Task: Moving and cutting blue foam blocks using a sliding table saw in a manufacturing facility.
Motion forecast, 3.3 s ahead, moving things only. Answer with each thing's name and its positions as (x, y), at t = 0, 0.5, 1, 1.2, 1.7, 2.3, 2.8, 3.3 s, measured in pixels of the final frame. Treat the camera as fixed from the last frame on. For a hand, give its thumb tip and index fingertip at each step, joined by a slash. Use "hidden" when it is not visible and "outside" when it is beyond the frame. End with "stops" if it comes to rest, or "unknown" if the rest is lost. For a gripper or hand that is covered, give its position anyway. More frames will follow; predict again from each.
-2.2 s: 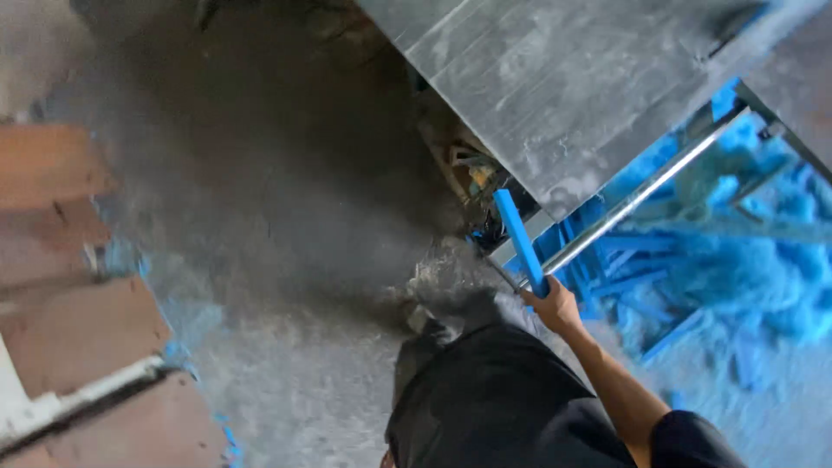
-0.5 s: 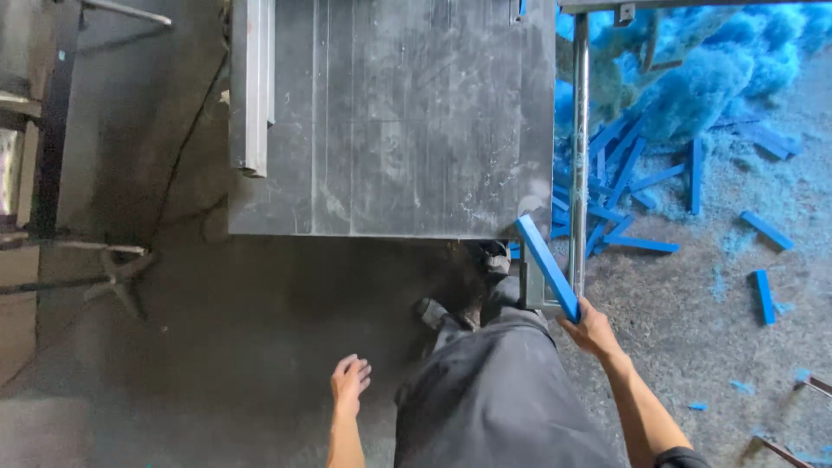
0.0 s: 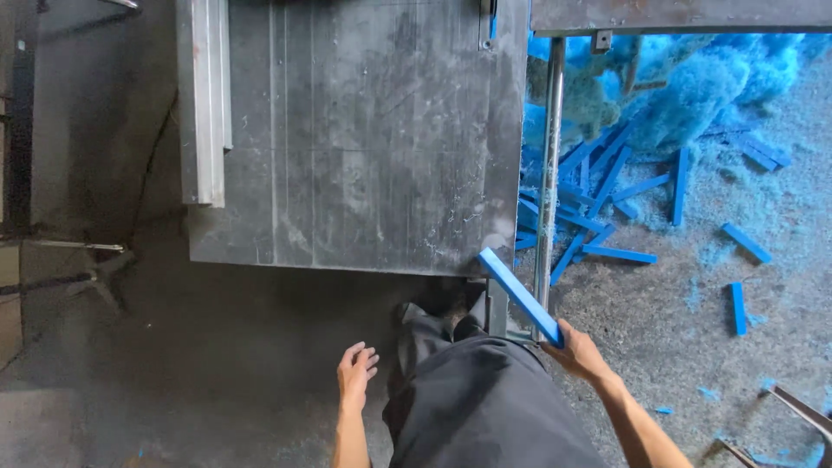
long blue push stick: (523, 298) (532, 274) (536, 275) (541, 280) outside (614, 35) (691, 353) (581, 313)
wide blue foam slab: hidden hidden outside outside outside outside (431, 123) (432, 244)
short blue foam offcut: hidden hidden hidden hidden hidden (523, 95) (548, 317) (548, 317)
left hand: (365, 351)/(365, 343) (380, 355)/(379, 348) (386, 336)/(386, 331) (393, 322)/(393, 316) (403, 279)/(401, 272) (440, 240)/(420, 217) (486, 178)/(528, 94) (461, 318)/(524, 283)
right hand: (542, 344)/(554, 333) (552, 322)/(567, 316) (555, 321)/(569, 313) (564, 322)/(575, 310) (650, 46)/(675, 45) (676, 41)/(693, 13) (672, 404)/(676, 417) (546, 360)/(555, 363)

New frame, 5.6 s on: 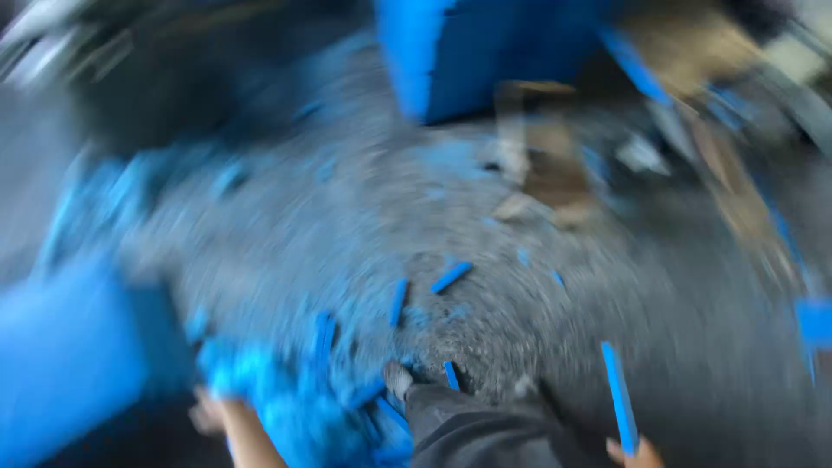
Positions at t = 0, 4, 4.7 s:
long blue push stick: (620, 398) hidden (420, 423)
left hand: (260, 305)/(248, 303) outside outside

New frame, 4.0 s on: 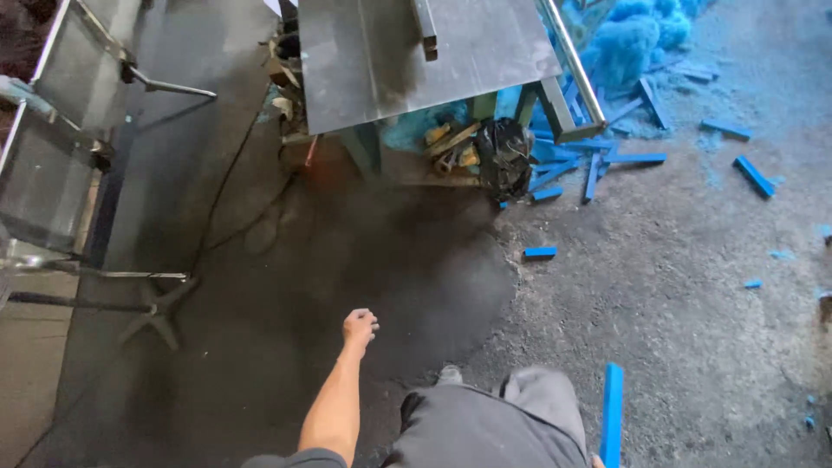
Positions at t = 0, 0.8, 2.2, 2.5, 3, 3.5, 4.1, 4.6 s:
long blue push stick: hidden (648, 249) (539, 8) (546, 11) (557, 5) (559, 9) (580, 24) (580, 17)
metal saw fence bar: (424, 26) (424, 26) outside outside outside stops
left hand: (375, 317)/(377, 314) (371, 235)/(374, 238) outside/(377, 11) outside/(379, 13) (351, 36)/(334, 34) (356, 40)/(338, 39) stops

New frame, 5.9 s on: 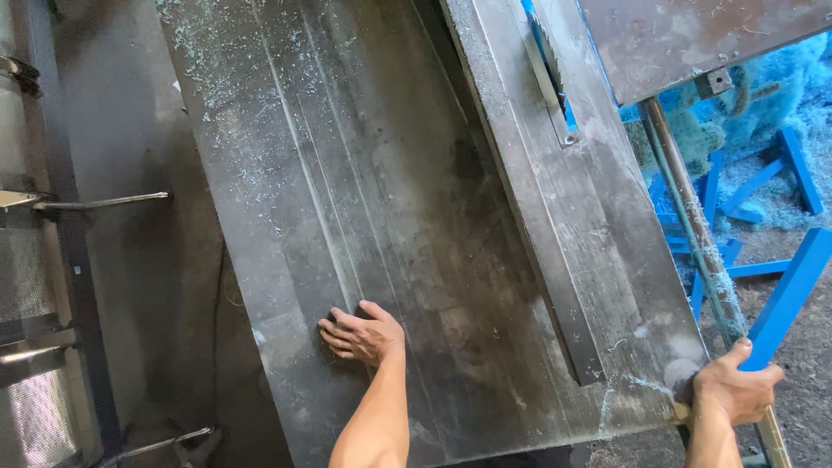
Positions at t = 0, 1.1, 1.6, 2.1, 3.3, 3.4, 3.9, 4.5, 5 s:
long blue push stick: (788, 300) (783, 311) (759, 345) (757, 337) (767, 303) stops
right hand: (741, 349)/(757, 371) (744, 352)/(759, 373) (722, 339)/(735, 356) (720, 341)/(733, 359) (722, 346)/(737, 372) stops

